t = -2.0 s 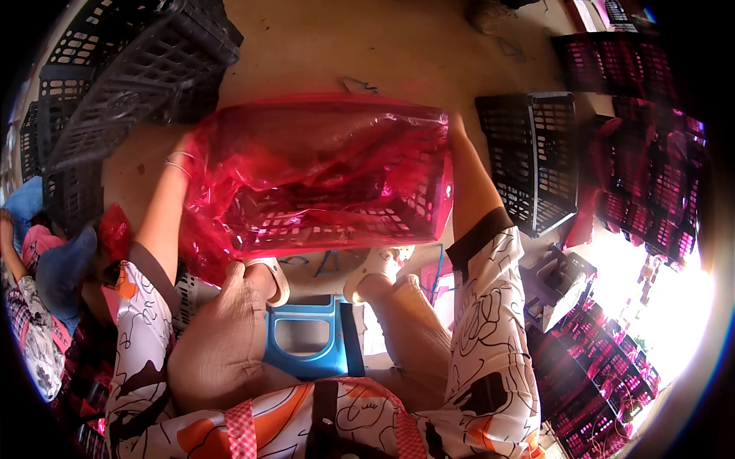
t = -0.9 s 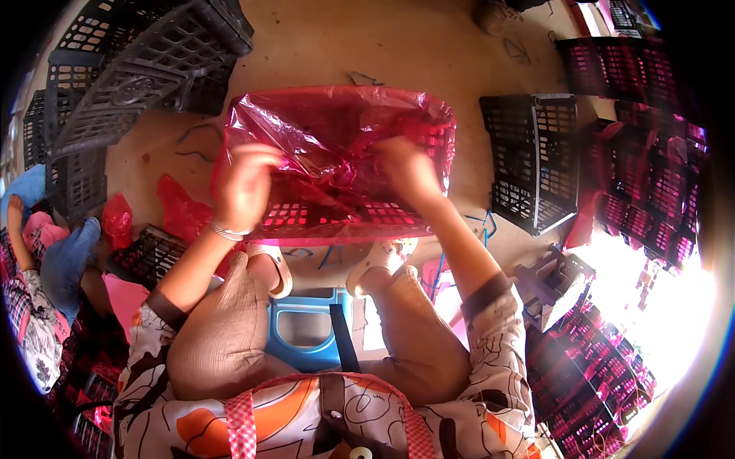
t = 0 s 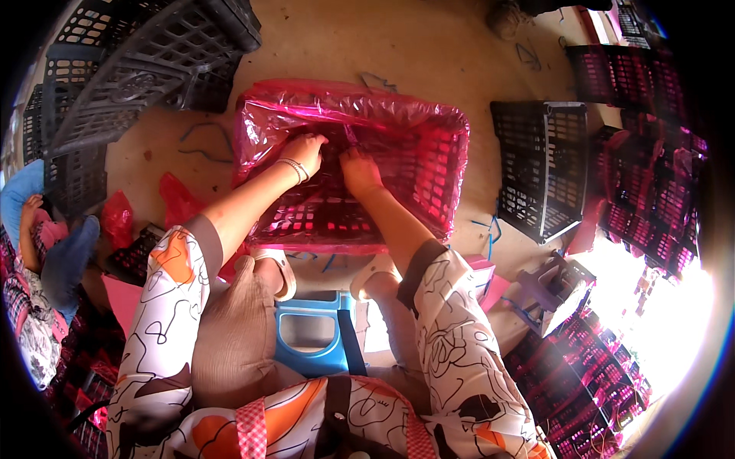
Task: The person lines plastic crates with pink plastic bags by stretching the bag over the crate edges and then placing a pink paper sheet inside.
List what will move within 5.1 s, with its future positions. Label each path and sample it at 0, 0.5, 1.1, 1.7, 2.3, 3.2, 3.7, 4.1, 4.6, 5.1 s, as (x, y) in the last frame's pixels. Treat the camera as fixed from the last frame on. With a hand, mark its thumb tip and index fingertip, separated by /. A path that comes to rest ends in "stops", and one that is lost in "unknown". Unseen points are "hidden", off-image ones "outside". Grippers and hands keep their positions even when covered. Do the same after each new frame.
left hand: (316, 157)/(323, 141) (340, 156)/(332, 154) (347, 153)/(341, 164) (343, 135)/(333, 132) (336, 132)/(329, 128) (306, 194)/(310, 186) (318, 178)/(338, 154) (284, 135)/(291, 125) (212, 138)/(230, 138) (236, 193)/(232, 168)
right hand: (348, 167)/(345, 158) (347, 183)/(346, 181) (349, 177)/(354, 174) (347, 181)/(344, 175) (340, 195)/(339, 191) (356, 171)/(357, 160) (396, 179)/(409, 156) (454, 168)/(450, 158) (455, 183)/(441, 175) (464, 196)/(453, 189)

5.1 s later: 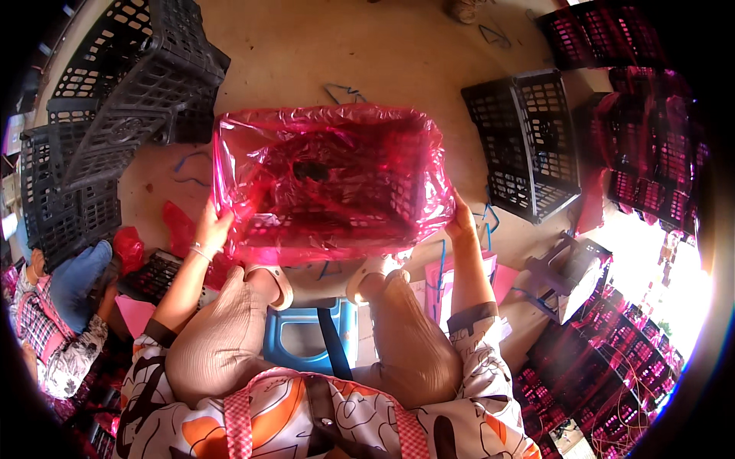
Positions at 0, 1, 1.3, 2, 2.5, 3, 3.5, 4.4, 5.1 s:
black plastic crate: (327, 184) (319, 180) (298, 177) (295, 177) (298, 175) (299, 176) (302, 172) (294, 167) (290, 166)
translucent pink plastic bag: (331, 184) (311, 179) (303, 179) (296, 177) (296, 174) (299, 176) (301, 172) (296, 165) (292, 165)
left hand: (228, 211)/(223, 190) (378, 209)/(401, 170) (419, 227)/(408, 192) (398, 219)/(397, 205) (401, 217)/(394, 212) (408, 219)/(402, 215) (413, 222)/(407, 217) (412, 230)/(408, 221) (414, 230)/(409, 217)
right hand: (452, 188)/(440, 183) (438, 224)/(425, 219) (449, 231)/(440, 215) (439, 221)/(434, 207) (416, 219)/(427, 201) (449, 207)/(441, 193) (422, 222)/(427, 211) (437, 215)/(438, 211) (427, 218)/(421, 229)

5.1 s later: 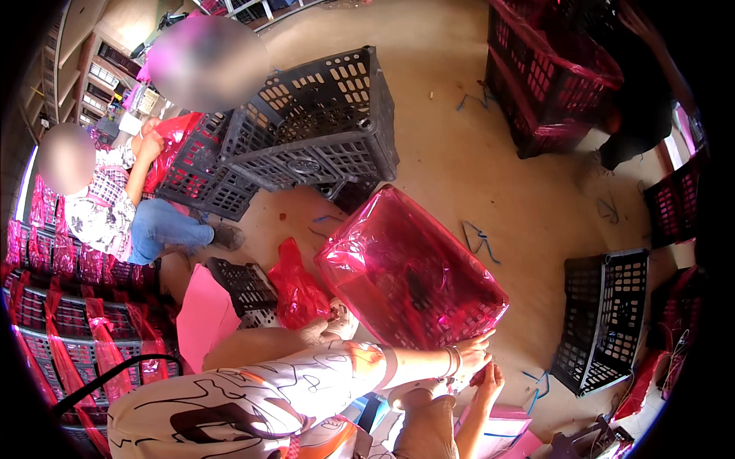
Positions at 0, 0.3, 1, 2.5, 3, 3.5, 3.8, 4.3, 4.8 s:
black plastic crate: (411, 273) (413, 272) (418, 282) (448, 296) (447, 295) (441, 296) stops
translucent pink plastic bag: (411, 273) (413, 272) (416, 281) (448, 292) (447, 292) (441, 294) stops
pink paper sheet: hidden hidden hidden outside outside (481, 457) stops
stack of pink paper sheets: (523, 445) (523, 445) (523, 445) outside outside (494, 456) stops
left hand: (478, 369)/(480, 357) (480, 361)/(479, 352) (456, 352)/(454, 334) (467, 331)/(470, 315) stops
right hand: (493, 363)/(484, 371) (490, 359)/(483, 354) (455, 342)/(453, 336) (504, 445)/(514, 445) outside (472, 426)/(480, 440) (474, 432)/(470, 440) (475, 434)/(469, 438) (472, 433)/(477, 438)

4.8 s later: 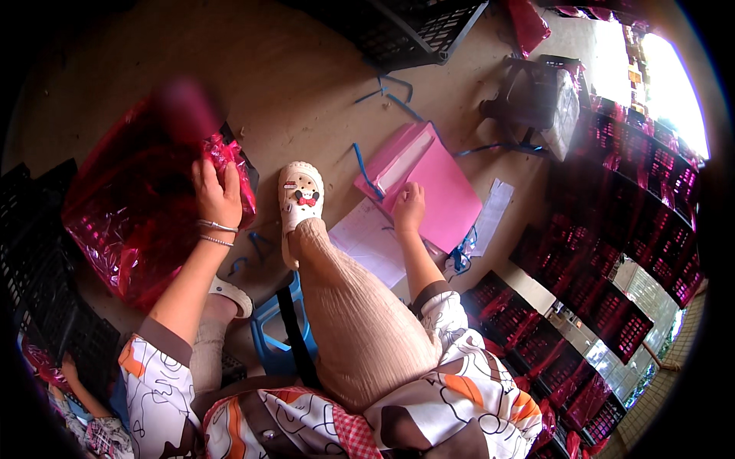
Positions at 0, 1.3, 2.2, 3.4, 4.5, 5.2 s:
pink paper sheet: (436, 195) (435, 195) (338, 107) (151, 229) (141, 210) (156, 185)
left hand: (230, 165)/(213, 154) (231, 165)/(211, 152) (337, 155)/(287, 123) (115, 296)/(113, 275) (127, 278)/(115, 249) (150, 218)/(144, 200)
right hand: (397, 191)/(408, 188) (394, 210)/(407, 194) (333, 185)/(340, 151) (254, 145)/(243, 124) (230, 152)/(204, 134) (212, 159)/(183, 132)

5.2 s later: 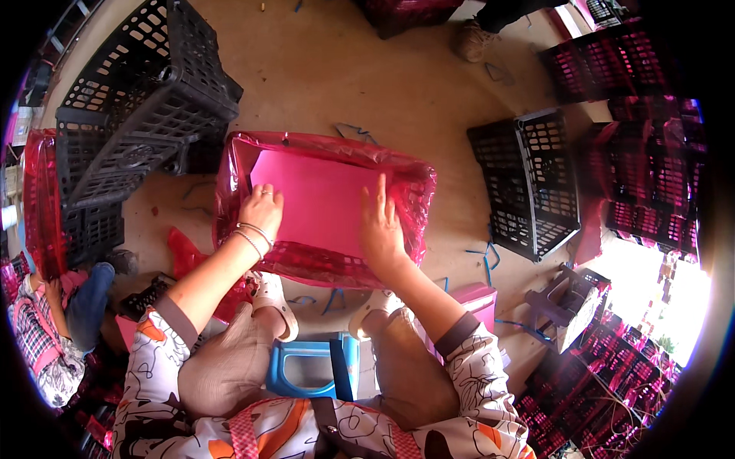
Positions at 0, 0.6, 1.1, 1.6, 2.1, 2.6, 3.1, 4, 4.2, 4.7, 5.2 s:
black plastic crate: (324, 212) (324, 212) (324, 212) (324, 212) (332, 205) (307, 204) (310, 201) (310, 202) stops
translucent pink plastic bag: (324, 212) (324, 212) (324, 212) (329, 212) (354, 213) (324, 212) (326, 208) (323, 208) stops
left hand: (273, 213)/(276, 195) (276, 206)/(291, 184) (304, 215)/(307, 198) (383, 237)/(403, 201) (402, 248)/(426, 205) (411, 233)/(409, 227) (411, 234)/(410, 227) (410, 234)/(408, 231) (411, 234)/(412, 221) (398, 242)/(387, 232) (398, 240)/(385, 233)
right hand: (370, 224)/(369, 190) (348, 226)/(358, 182) (349, 228)/(349, 209) (411, 252)/(425, 219) (438, 234)/(431, 231) (420, 242)/(421, 233) (428, 244)/(426, 237) (425, 241)/(423, 234) (416, 240)/(417, 238) (386, 234)/(383, 231) (393, 234)/(397, 223)

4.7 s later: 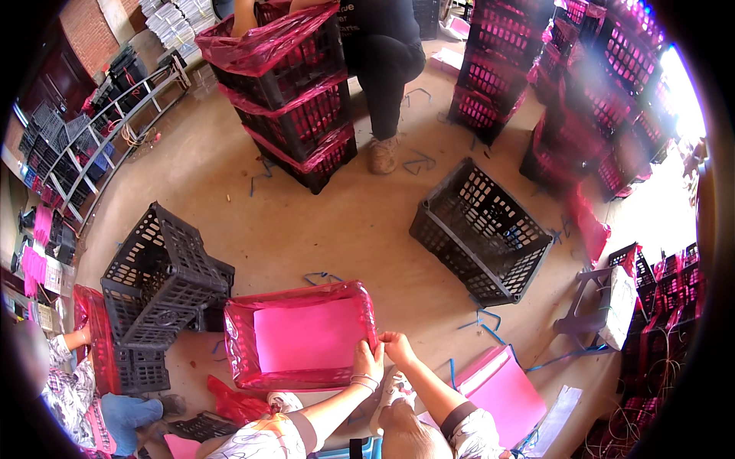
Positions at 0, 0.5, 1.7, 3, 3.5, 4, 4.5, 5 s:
black plastic crate: (301, 335) (302, 337) (304, 341) (297, 403) stops
translucent pink plastic bag: (301, 335) (302, 337) (304, 341) (294, 404) stops
black plastic crate: (161, 275) (161, 275) (161, 275) (146, 266) (284, 311) (285, 317) (311, 286) (287, 320)
left hand: (382, 346)/(371, 341) (380, 344)/(369, 342) (379, 352)/(373, 346) (154, 334)/(144, 330) (262, 367)/(257, 361) (273, 373)/(271, 363) (162, 376)/(147, 358) (246, 435)/(243, 429)
right hand: (375, 343)/(373, 342) (377, 341)/(377, 332) (365, 339)/(382, 336) (380, 329)/(394, 294) (412, 330)/(381, 330) (385, 340)/(390, 330) (405, 324)/(446, 298) (381, 373)/(397, 351)

